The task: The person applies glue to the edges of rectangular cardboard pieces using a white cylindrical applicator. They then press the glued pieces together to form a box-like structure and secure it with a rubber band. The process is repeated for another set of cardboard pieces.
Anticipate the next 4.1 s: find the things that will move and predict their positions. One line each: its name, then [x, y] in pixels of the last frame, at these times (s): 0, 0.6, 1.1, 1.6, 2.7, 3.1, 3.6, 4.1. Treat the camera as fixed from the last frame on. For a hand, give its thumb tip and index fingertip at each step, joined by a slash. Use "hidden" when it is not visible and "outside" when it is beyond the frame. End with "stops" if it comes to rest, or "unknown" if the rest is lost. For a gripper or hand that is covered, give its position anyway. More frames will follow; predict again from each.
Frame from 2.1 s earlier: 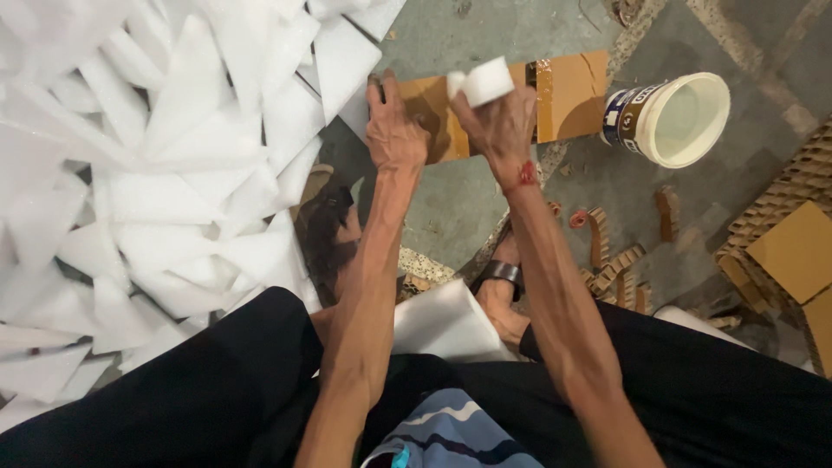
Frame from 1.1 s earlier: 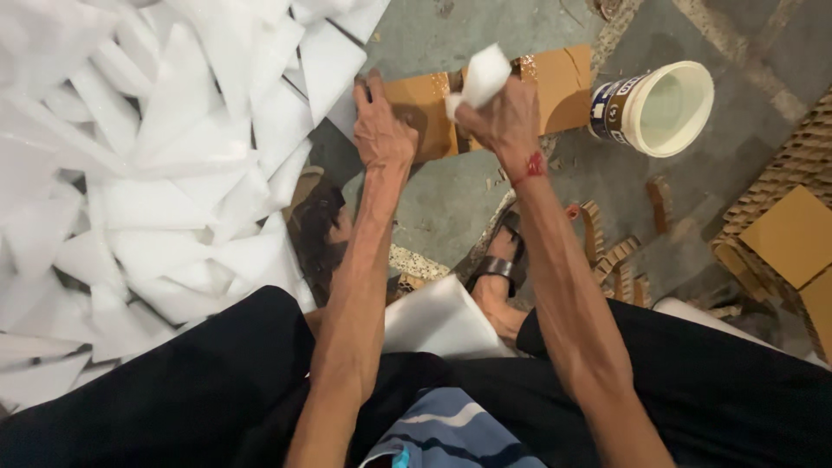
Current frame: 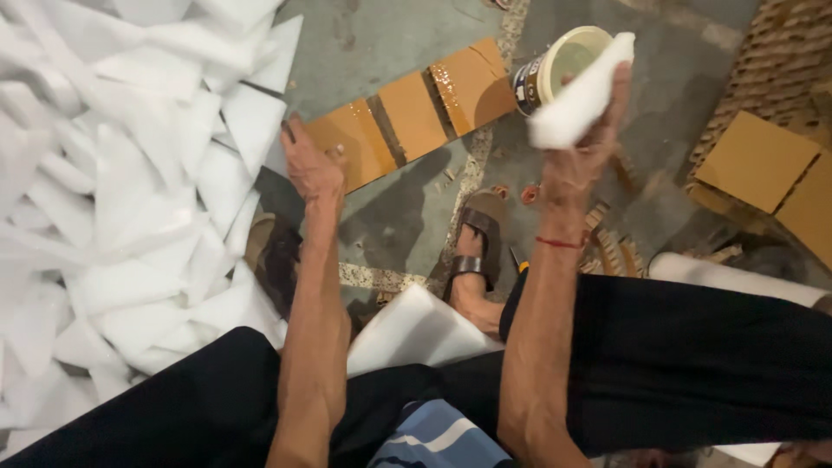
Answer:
white foam applicator piece: [581, 95] [500, 154] [521, 147] [517, 147] [582, 155] [571, 141] stops
three-panel honeycomb cardboard strip: [411, 117] [413, 114] [413, 114] [406, 115] [409, 115] [407, 118] [399, 121] [397, 136]
right hand: [561, 109]/[622, 66] [485, 173]/[482, 157] [509, 161]/[504, 148] [495, 152]/[503, 163] [575, 174]/[577, 170] [493, 108]/[506, 112] [460, 88]/[483, 58] [451, 115]/[481, 85]

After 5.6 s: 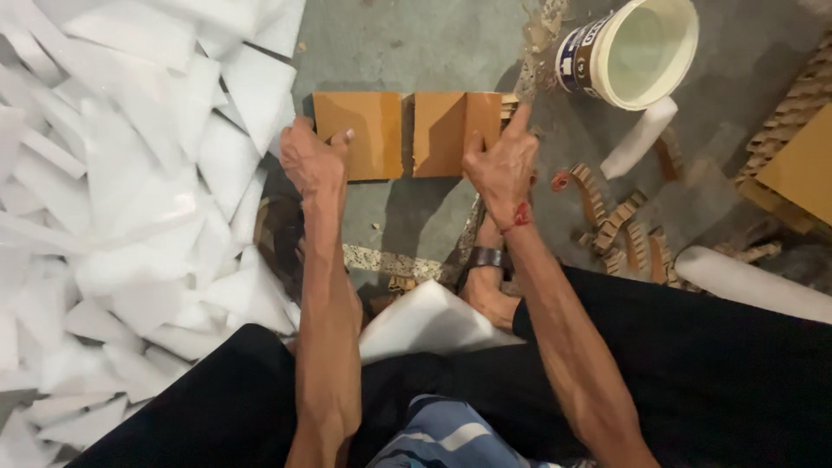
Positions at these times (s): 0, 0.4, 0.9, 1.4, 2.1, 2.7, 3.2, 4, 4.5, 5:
left hand: [347, 135]/[313, 131] [346, 129]/[310, 125] [363, 126]/[333, 112] [396, 129]/[384, 91] [417, 133]/[395, 83] [418, 130]/[405, 98] [417, 136]/[407, 108] stops
right hand: [481, 132]/[515, 110] [476, 130]/[511, 109] [465, 128]/[505, 104] [469, 129]/[506, 106] [471, 132]/[505, 110] [465, 138]/[500, 114] [462, 138]/[508, 108] [460, 140]/[500, 113] stops

